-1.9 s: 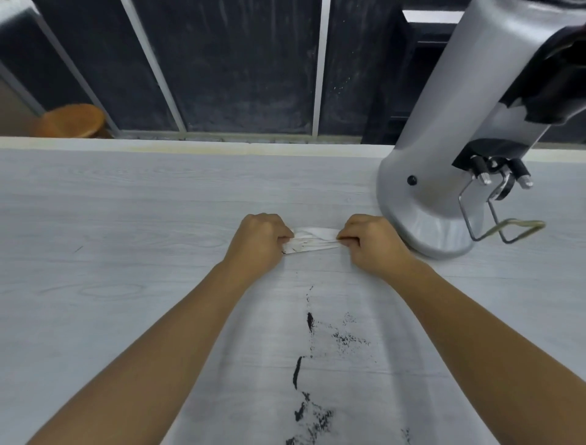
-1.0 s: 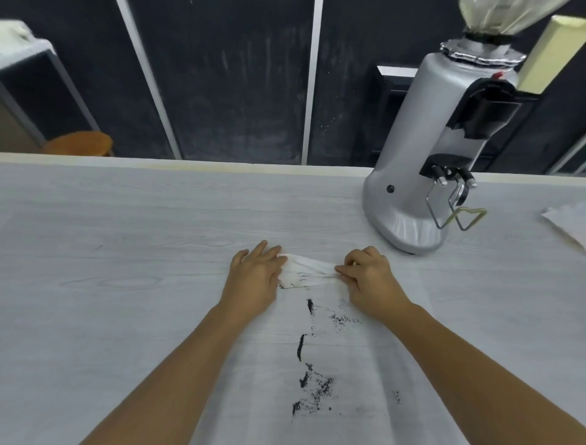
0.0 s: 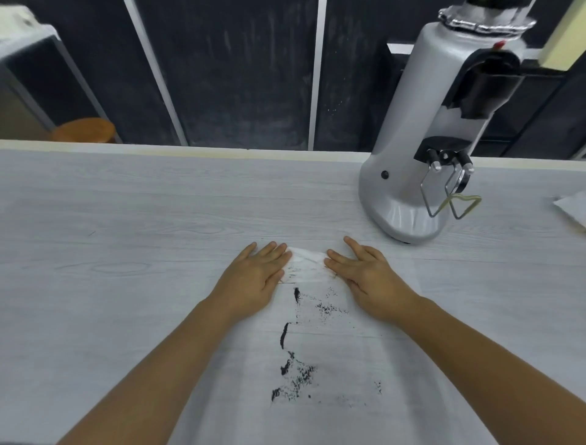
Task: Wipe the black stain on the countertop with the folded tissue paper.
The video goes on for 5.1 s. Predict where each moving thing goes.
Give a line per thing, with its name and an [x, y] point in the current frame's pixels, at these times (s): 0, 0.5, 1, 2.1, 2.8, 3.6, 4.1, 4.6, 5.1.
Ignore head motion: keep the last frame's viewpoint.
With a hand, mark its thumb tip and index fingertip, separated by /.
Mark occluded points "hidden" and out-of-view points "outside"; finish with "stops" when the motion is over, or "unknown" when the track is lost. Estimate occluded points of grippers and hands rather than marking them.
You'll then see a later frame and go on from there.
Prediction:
folded white tissue paper: [307, 264] [305, 344] [293, 393] [267, 208] [260, 210] [269, 321] [285, 353] [424, 357] [459, 366]
left hand: [280, 270]/[289, 251] [268, 351]/[283, 321] [255, 405]/[269, 376] [240, 211]/[246, 202] [240, 218]/[248, 213] [239, 333]/[253, 323] [238, 355]/[257, 353] [399, 334]/[409, 336] [419, 337]/[452, 339]
right hand: [347, 272]/[328, 257] [357, 361]/[328, 335] [348, 414]/[318, 391] [306, 207]/[294, 206] [289, 213]/[276, 210] [305, 333]/[290, 327] [338, 376]/[310, 360] [471, 396]/[447, 371] [498, 409]/[491, 386]

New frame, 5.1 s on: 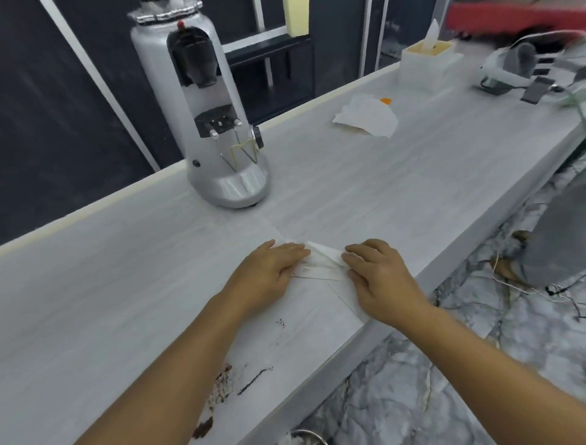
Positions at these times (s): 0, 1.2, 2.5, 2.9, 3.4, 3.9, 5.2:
folded white tissue paper: [322, 262] [298, 288] [162, 423] [154, 440] [168, 377] [167, 349] [135, 423]
left hand: [287, 263]/[308, 248] [274, 287]/[292, 273] [127, 430]/[153, 400] outside/[135, 427] [106, 412]/[122, 391] [146, 382]/[149, 348] outside/[118, 411]
right hand: [356, 270]/[347, 259] [327, 311]/[321, 292] outside/[191, 418] outside/[182, 432] [208, 339]/[186, 347] [204, 354]/[182, 339] [171, 409]/[147, 392]

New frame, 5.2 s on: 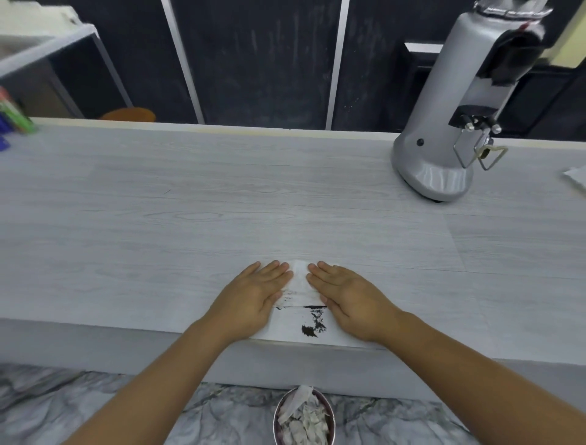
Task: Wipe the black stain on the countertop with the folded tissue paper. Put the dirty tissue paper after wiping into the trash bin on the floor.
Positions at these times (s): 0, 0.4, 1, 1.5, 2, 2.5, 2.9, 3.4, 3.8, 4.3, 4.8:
folded white tissue paper: [299, 284] [303, 329] [317, 361] [332, 280] [367, 221] [389, 228] [369, 248] [319, 296] [316, 331] [307, 399] [307, 427]
left hand: [279, 290]/[291, 270] [283, 333]/[296, 308] [295, 364]/[305, 337] [322, 284]/[323, 263] [356, 219]/[359, 209] [377, 227]/[385, 217] [353, 245]/[363, 234] [299, 301]/[310, 280] [295, 343]/[308, 318] [284, 410]/[300, 398] [293, 432]/[298, 426]
right hand: [325, 294]/[311, 273] [331, 342]/[312, 317] [344, 371]/[327, 341] [352, 285]/[339, 271] [391, 223]/[375, 214] [406, 238]/[398, 222] [386, 258]/[382, 240] [341, 306]/[334, 282] [337, 350]/[329, 326] [343, 401]/[327, 386] [321, 440]/[316, 436]

